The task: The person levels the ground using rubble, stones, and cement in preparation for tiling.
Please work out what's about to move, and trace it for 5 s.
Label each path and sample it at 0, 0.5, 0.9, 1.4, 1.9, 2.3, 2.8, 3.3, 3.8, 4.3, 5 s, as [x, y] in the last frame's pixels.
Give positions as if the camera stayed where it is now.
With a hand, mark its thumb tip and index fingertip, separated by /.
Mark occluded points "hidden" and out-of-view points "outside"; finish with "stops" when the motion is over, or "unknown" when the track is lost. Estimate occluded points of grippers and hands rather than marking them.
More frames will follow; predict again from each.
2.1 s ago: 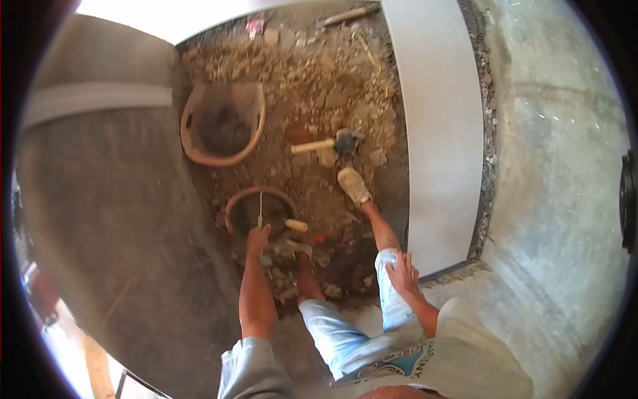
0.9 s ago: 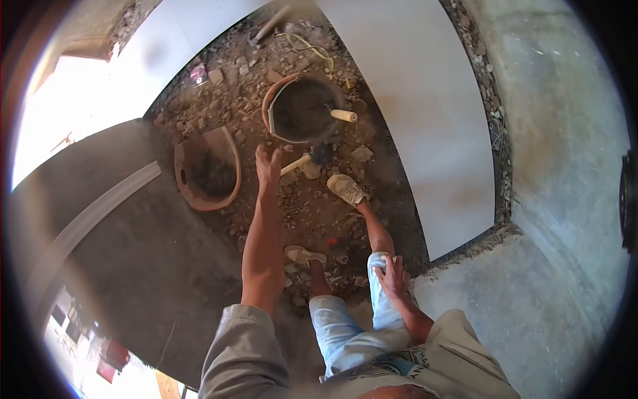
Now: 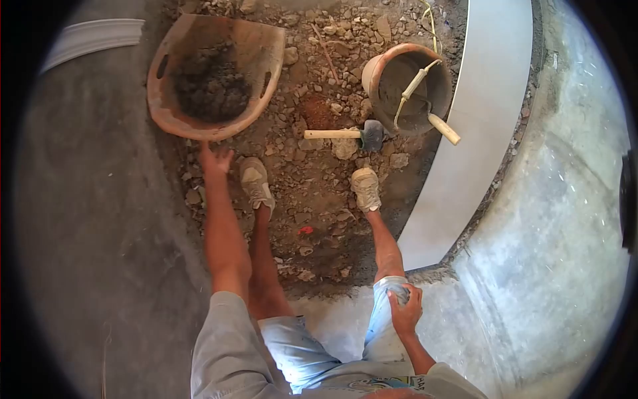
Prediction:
orange plastic scoop pan: [214, 78] [217, 69] [246, 48] [205, 44] [128, 2] [294, 71] outside hidden hidden hidden hidden
left hand: [204, 137]/[208, 145] [212, 114]/[208, 121] [283, 86]/[269, 85] [220, 67]/[203, 77] unknown
right hand: [392, 295]/[406, 287] [393, 298]/[408, 290] [387, 301]/[401, 293] [389, 302]/[403, 294] [393, 302]/[406, 293] [390, 303]/[403, 295] [377, 316]/[391, 303] [341, 362]/[349, 349] [364, 362]/[373, 347] [311, 347]/[314, 330] [311, 354]/[316, 337]

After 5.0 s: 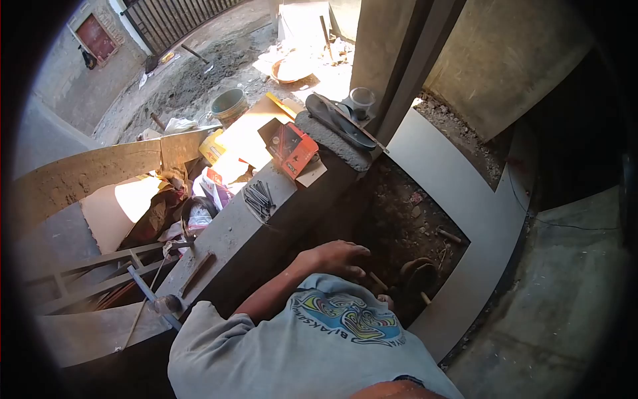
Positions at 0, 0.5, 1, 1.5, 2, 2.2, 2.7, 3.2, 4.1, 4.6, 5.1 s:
small blue lighter: hidden hidden hidden hidden hidden hidden hidden [355, 352] hidden hidden [232, 209]
left hand: [360, 274]/[367, 251] [300, 311]/[291, 306] [311, 301]/[300, 298] [303, 297]/[297, 287] [258, 338]/[258, 335] [274, 330]/[273, 325] [303, 348]/[298, 341] [355, 374]/[354, 361] [235, 261]/[232, 250] [241, 231]/[236, 224] [256, 269]/[251, 261]
right hand: [377, 300]/[379, 298] [388, 321]/[389, 320] [397, 326]/[395, 325] [373, 336]/[374, 334] [363, 359]/[362, 356] [366, 370]/[365, 367] [396, 369]/[397, 366] [361, 364]/[361, 358] [367, 343]/[370, 333] [373, 361]/[376, 356] [371, 352]/[371, 348]

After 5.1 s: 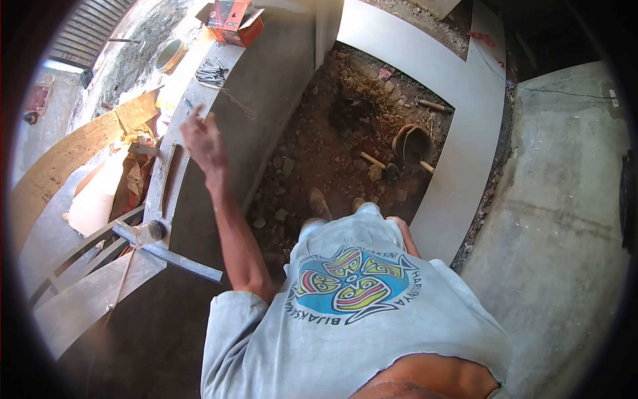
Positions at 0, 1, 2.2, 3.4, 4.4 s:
left hand: [215, 118]/[208, 112] [299, 253]/[300, 251] [282, 240]/[276, 234] [286, 240]/[281, 237] [282, 242]/[278, 240]

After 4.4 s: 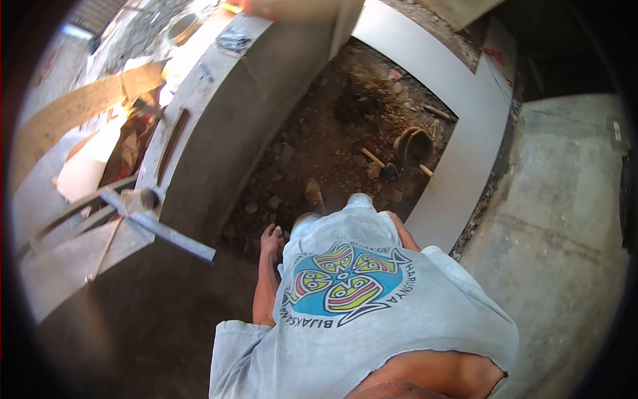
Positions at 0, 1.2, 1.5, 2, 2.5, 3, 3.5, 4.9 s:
left hand: [279, 227]/[274, 224] [344, 285]/[348, 279] [337, 290]/[332, 289] [330, 295]/[326, 294] [346, 287]/[338, 287] [337, 286]/[331, 285] [356, 277]/[350, 277] [360, 274]/[355, 273]
right hand: [385, 213]/[380, 213] [396, 188]/[392, 183] [387, 197]/[384, 190] [376, 204]/[372, 198] [375, 204]/[371, 198] [387, 197]/[383, 192] [385, 179]/[379, 175] [380, 183]/[373, 177]

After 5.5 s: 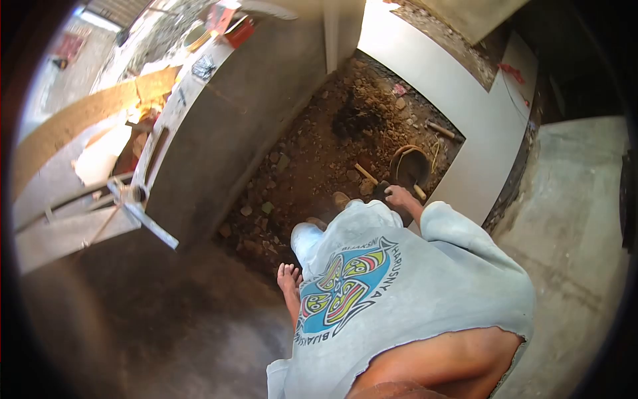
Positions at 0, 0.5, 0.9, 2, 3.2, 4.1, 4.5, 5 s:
left hand: [287, 266]/[283, 264] [273, 215]/[270, 211] [245, 159]/[242, 154] [316, 151]/[316, 149] [302, 118]/[303, 116] stops
right hand: [386, 199]/[386, 191] [370, 211]/[371, 208] [357, 200]/[360, 195] [369, 233]/[375, 234] [346, 219]/[350, 219] [347, 217]/[349, 217] stops

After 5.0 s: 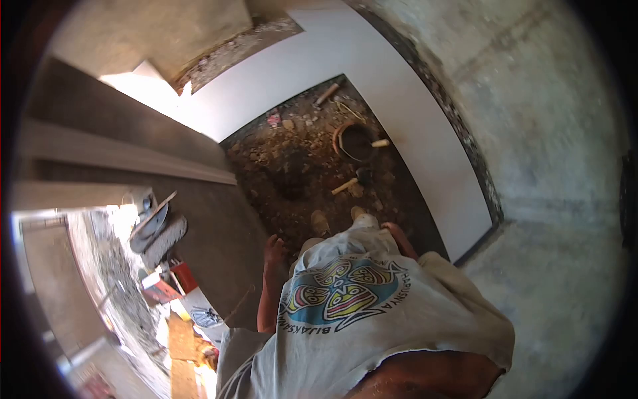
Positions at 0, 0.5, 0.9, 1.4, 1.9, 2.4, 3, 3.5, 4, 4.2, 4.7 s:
pale concrete chunk: [355, 190] [355, 190] [355, 190] [355, 190] [355, 190] [355, 190] [355, 190] [358, 190] [357, 191] [357, 193] [352, 206]
flat angular rubble piece: [388, 178] [388, 178] [388, 178] [388, 178] [388, 178] [388, 178] [388, 178] [386, 188] [369, 198] stops
left hand: [281, 239]/[277, 235] [275, 245]/[272, 238] [275, 211]/[270, 205] [274, 237]/[270, 233] [284, 219]/[278, 214] [310, 233]/[302, 231] [372, 192]/[363, 192] [363, 184]/[349, 180] [361, 189]/[351, 183] [362, 191]/[352, 187] [353, 200]/[345, 204]
right hand: [379, 233]/[380, 229] [374, 231]/[376, 233] [375, 245]/[377, 241] [374, 241]/[378, 237] [381, 251]/[385, 246] [414, 245]/[415, 241] [402, 180]/[399, 173] [391, 185]/[389, 177] [375, 196]/[374, 192] [372, 198]/[369, 189] [375, 202]/[370, 195]

